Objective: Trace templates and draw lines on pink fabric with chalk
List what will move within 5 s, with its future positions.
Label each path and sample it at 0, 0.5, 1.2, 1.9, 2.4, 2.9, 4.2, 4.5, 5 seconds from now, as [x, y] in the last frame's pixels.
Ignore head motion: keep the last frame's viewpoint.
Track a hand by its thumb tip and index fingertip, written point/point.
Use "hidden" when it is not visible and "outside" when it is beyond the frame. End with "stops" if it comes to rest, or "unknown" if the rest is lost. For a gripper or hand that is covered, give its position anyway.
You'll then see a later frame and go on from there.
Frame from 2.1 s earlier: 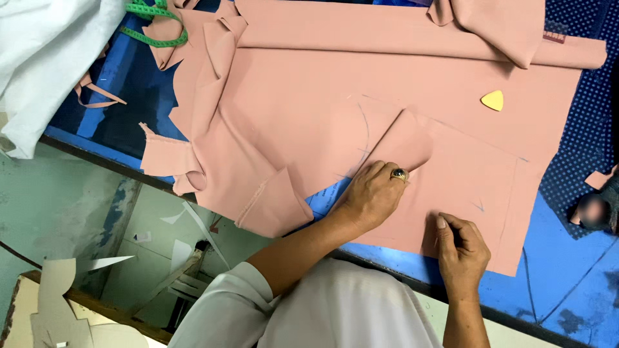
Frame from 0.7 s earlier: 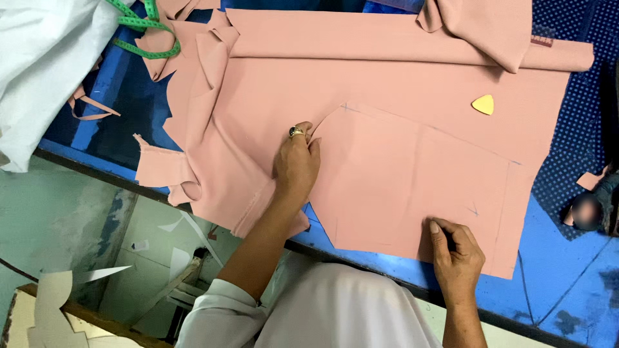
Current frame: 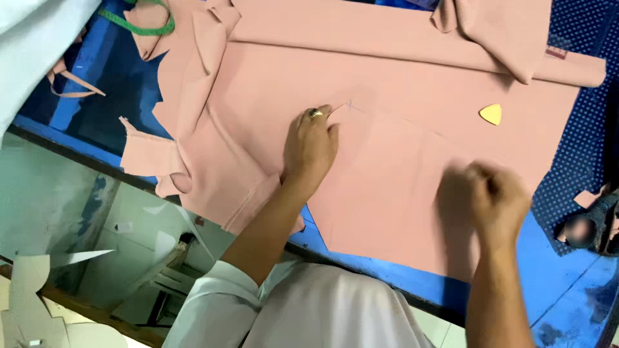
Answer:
yellow tailor's chalk: [491, 114] [491, 111] [521, 199] hidden hidden hidden hidden hidden hidden
cut pink fabric sleeve piece: [411, 193] [412, 183] [415, 195] [440, 211] [458, 214] [488, 130] [514, 76] [514, 76] [478, 96]
wide white paper template: hidden hidden hidden hidden hidden hidden [580, 38] [508, 155] [367, 170]
left hand: [332, 128]/[327, 111] [336, 131]/[344, 124] [322, 171]/[314, 164] [360, 196]/[347, 182] [427, 241]/[431, 237] [386, 155]/[380, 113] [334, 102]/[343, 80] [452, 158]/[441, 86] [337, 152]/[325, 153]
right hand: [472, 177]/[470, 171] [489, 118]/[502, 109] [533, 177]/[525, 183] [497, 255]/[513, 257] [452, 236]/[457, 234] [510, 110]/[514, 119] [615, 108]/outside [557, 108]/[611, 88] [494, 103]/[511, 109]

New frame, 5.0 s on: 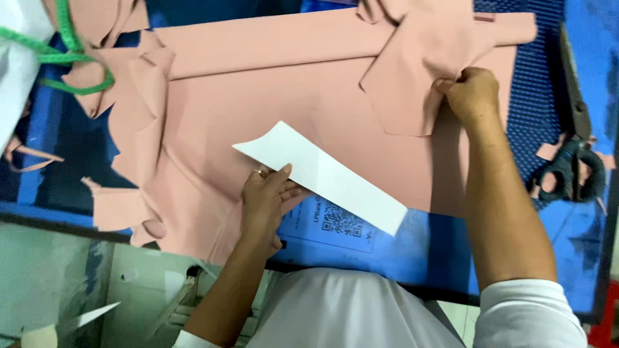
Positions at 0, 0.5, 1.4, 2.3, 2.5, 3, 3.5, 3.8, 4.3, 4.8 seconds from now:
cut pink fabric sleeve piece: [421, 75] [446, 25] stops
wide white paper template: [324, 176] [347, 183] [385, 158] [377, 154] [382, 154] [377, 154] [382, 156] stops
left hand: [290, 166]/[281, 168] [302, 170]/[293, 177] [337, 168]/[326, 143] [337, 160]/[324, 135] [340, 163]/[330, 137] [337, 161]/[326, 136] [337, 160]/[326, 135] [336, 161]/[325, 136] [335, 162]/[325, 136] [331, 157]/[324, 135]
right hand: [436, 79]/[454, 81] [415, 161]/[406, 163] [409, 150]/[410, 152] [413, 154]/[413, 148] [390, 181]/[397, 166] [410, 182]/[425, 165] [408, 185]/[420, 166] stops

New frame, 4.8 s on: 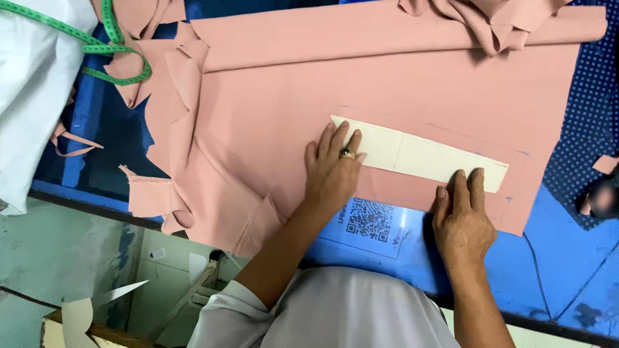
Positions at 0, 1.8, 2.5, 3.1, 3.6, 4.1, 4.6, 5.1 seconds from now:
narrow white paper template: hidden [354, 53] [412, 196] [417, 196] [418, 195] [410, 196] [418, 200] [420, 197]
left hand: [363, 155]/[357, 131] [347, 50]/[330, 48] [390, 235]/[390, 227] [396, 228]/[377, 192] [398, 230]/[382, 191] [400, 227]/[386, 189] [376, 202]/[375, 186] [391, 206]/[382, 182]
right hand: [442, 188]/[459, 170] [480, 208]/[483, 197] [469, 212]/[476, 199] [474, 208]/[479, 195] [473, 207]/[482, 194] [407, 190]/[403, 174] [391, 186]/[388, 171] [393, 186]/[392, 171]

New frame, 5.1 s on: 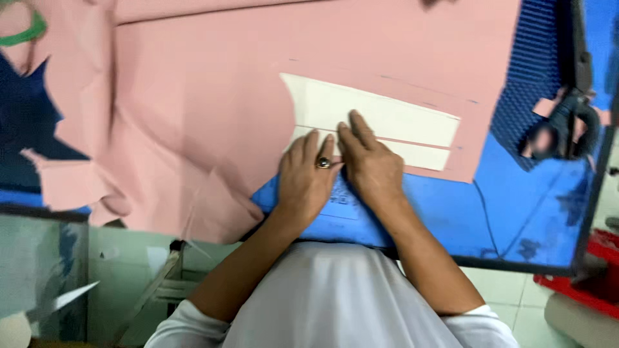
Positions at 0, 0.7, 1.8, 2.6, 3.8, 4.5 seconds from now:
left hand: [345, 164]/[333, 138] [351, 168]/[334, 136] [352, 180]/[340, 144] [362, 189]/[345, 149] [360, 187]/[347, 151] [361, 177]/[351, 149]
right hand: [345, 142]/[343, 126] [375, 152]/[384, 124] [383, 180]/[387, 156] [380, 178]/[382, 157] [381, 178]/[384, 157] [387, 178]/[387, 156]

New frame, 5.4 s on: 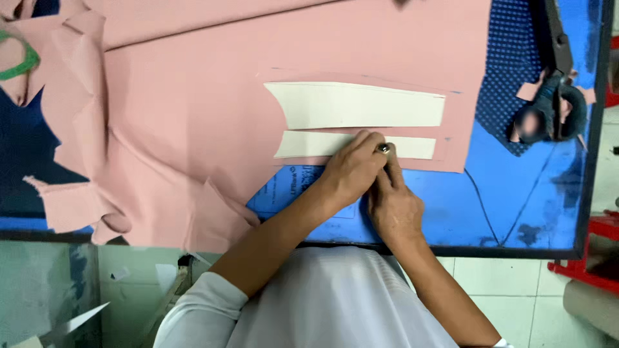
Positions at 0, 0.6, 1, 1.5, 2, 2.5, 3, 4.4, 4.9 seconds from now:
yellow tailor's chalk: hidden [478, 175] [457, 167] [446, 158] [442, 156] [450, 158] [442, 142] [438, 144] [433, 146]
left hand: [385, 159]/[377, 159] [405, 158]/[411, 155] [405, 161]/[417, 154] [405, 166]/[428, 156] [407, 165]/[428, 156] [404, 165]/[429, 156] [404, 168]/[422, 161] [407, 163]/[409, 156] [326, 159]/[332, 163]
right hand: [375, 181]/[375, 158] [478, 163]/[478, 163] [463, 173]/[461, 157] [449, 158]/[461, 150] [447, 152]/[453, 147] [451, 158]/[456, 152] [448, 140]/[450, 132] [437, 150]/[437, 137] [438, 151]/[446, 142]

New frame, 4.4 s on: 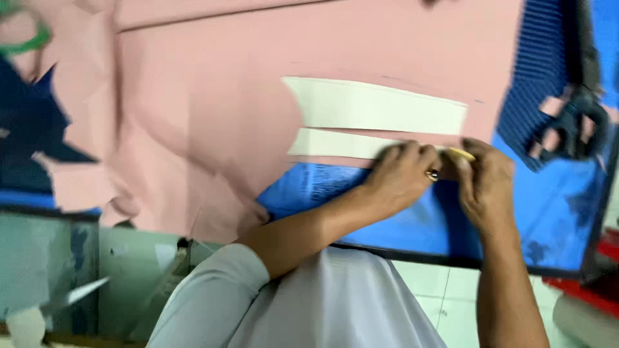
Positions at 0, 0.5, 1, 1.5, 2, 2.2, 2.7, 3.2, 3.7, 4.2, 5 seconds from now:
yellow tailor's chalk: [460, 155] [454, 156] [383, 141] [304, 124] [300, 125] [302, 127] [290, 127] [294, 125] [294, 120] [290, 137] [284, 149]
left hand: [426, 171]/[428, 164] [344, 160]/[350, 165] [335, 149]/[337, 155] [346, 148]/[322, 135] [340, 146]/[324, 133] [338, 147]/[324, 135] [344, 145]/[325, 133] [346, 144]/[324, 132] [342, 142]/[325, 133] [353, 142]/[324, 130] [350, 144]/[330, 136]
right hand: [459, 160]/[460, 147] [459, 162]/[468, 153] [388, 142]/[384, 138] [306, 126]/[305, 117] [304, 129]/[296, 120] [303, 129]/[296, 124] [292, 123]/[286, 122] [297, 120]/[289, 126] [305, 106]/[290, 118] [295, 131]/[283, 135] [291, 146]/[283, 145]

